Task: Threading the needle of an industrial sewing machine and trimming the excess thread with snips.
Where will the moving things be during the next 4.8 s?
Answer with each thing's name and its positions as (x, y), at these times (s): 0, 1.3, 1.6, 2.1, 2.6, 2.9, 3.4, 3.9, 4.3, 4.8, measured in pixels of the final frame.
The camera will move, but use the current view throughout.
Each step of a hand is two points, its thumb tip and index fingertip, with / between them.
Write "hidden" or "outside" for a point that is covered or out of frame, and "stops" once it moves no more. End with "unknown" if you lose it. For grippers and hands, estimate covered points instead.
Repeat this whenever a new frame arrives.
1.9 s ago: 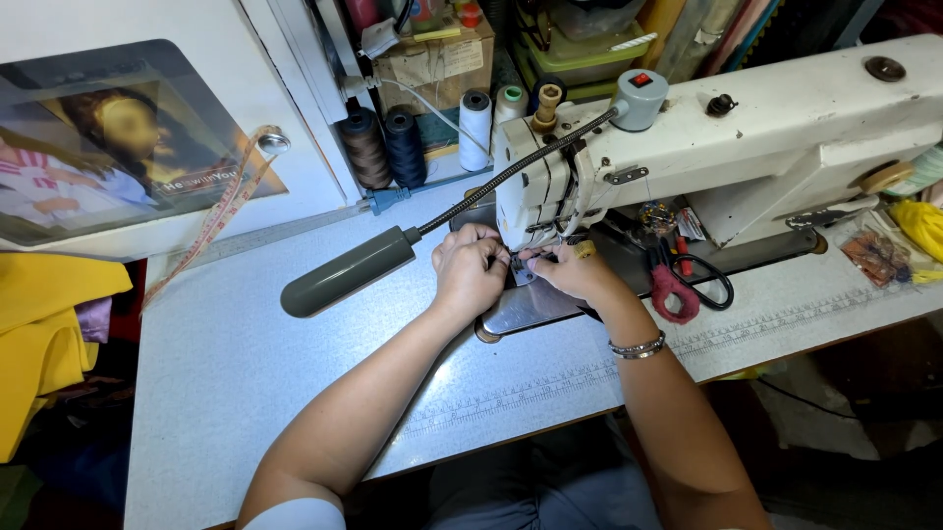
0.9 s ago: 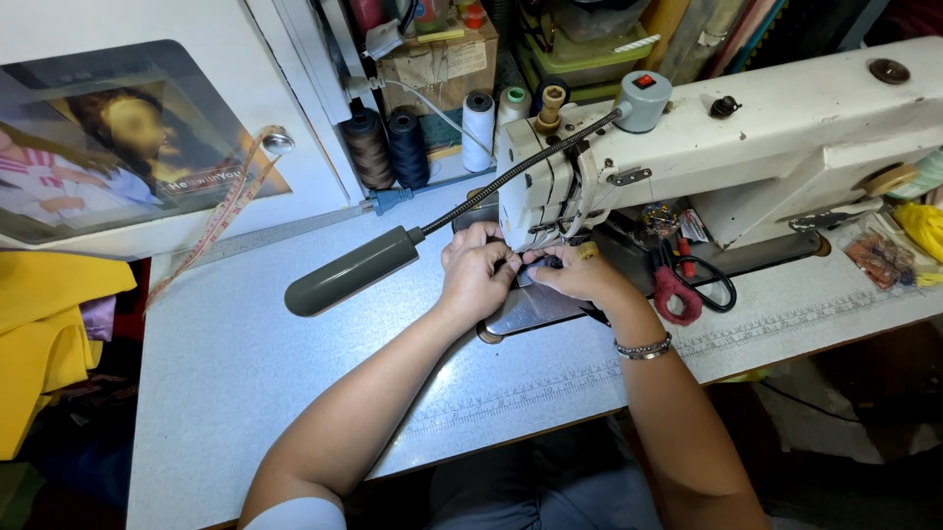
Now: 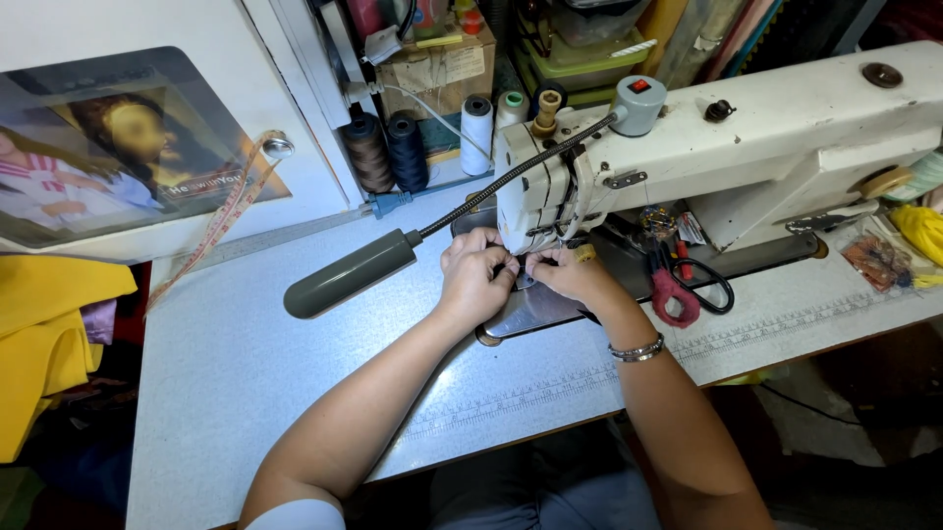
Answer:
right hand: (528, 269)/(531, 272) (528, 270)/(531, 274) (524, 274)/(527, 275) (529, 265)/(533, 266) (528, 266)/(531, 268) (530, 268)/(532, 270) (542, 263)/(548, 265) (531, 273)/(546, 268) (515, 267)/(550, 261) (518, 267)/(535, 262)

